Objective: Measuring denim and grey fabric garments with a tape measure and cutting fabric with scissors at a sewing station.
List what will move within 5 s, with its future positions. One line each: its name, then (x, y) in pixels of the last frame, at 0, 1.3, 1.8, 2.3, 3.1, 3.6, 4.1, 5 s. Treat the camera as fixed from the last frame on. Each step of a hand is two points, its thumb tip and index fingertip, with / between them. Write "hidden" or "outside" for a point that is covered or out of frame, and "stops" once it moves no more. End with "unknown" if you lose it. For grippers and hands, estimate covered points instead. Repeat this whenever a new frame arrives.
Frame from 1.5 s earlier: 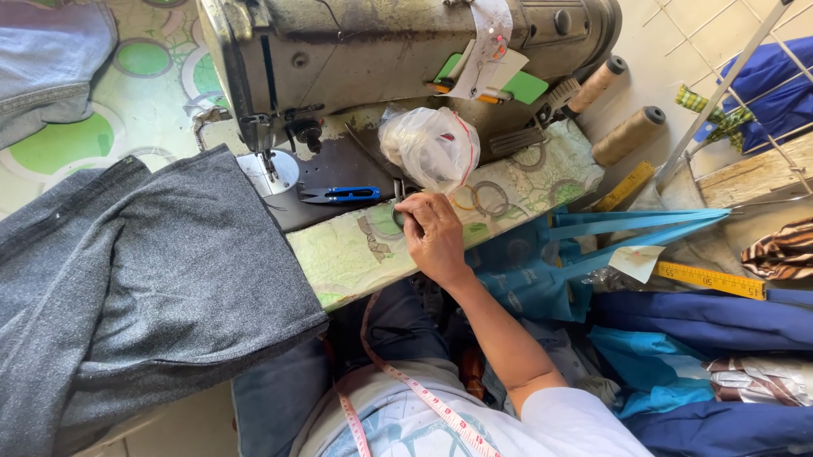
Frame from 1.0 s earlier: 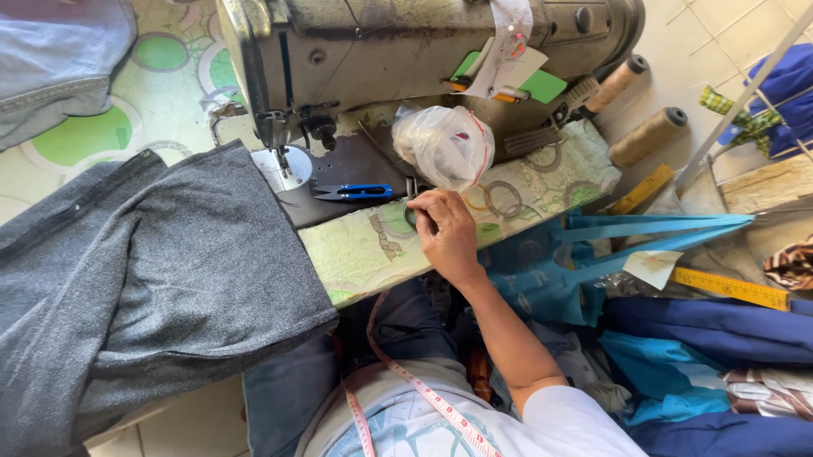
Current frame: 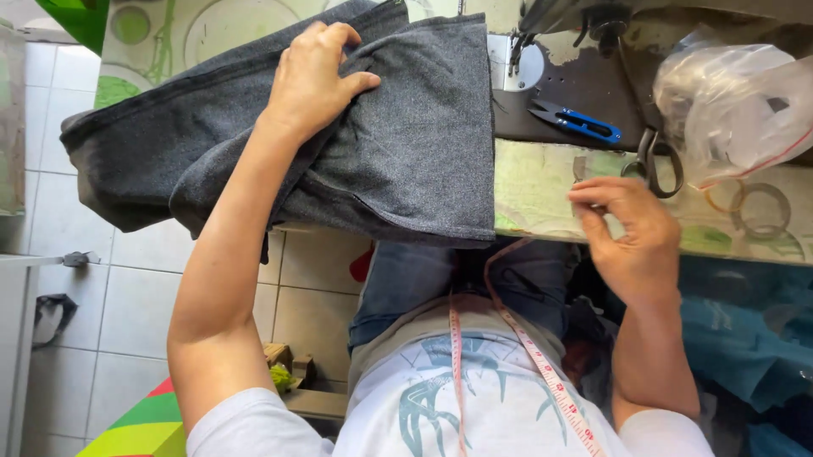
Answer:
dark grey fabric garment: (362, 140) (397, 223) (210, 231) (391, 192) (384, 178) (394, 164) (406, 167) (385, 127)
blue thread snips: (578, 122) (578, 122) (578, 122) (578, 122) (607, 109) (628, 99) stops
left hand: (378, 81)/(357, 45) (461, 224)/(475, 219) unknown
right hand: (582, 204)/(573, 199) (447, 289)/(433, 274) (393, 271)/(370, 257) (499, 311)/(484, 303) (529, 99)/(533, 98) (536, 95)/(531, 78) (503, 135)/(520, 94) (511, 124)/(524, 75)

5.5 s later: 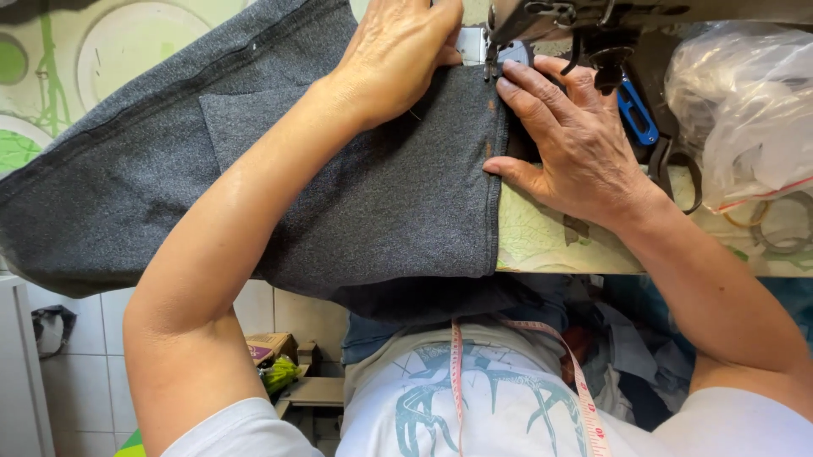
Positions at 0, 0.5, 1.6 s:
dark grey fabric garment: (356, 171) (348, 178) (328, 160)
left hand: (450, 55)/(442, 31) (299, 24)/(330, 22) (477, 204)/(489, 162)
right hand: (484, 167)/(502, 82) (490, 163)/(494, 93) (491, 160)/(497, 111)

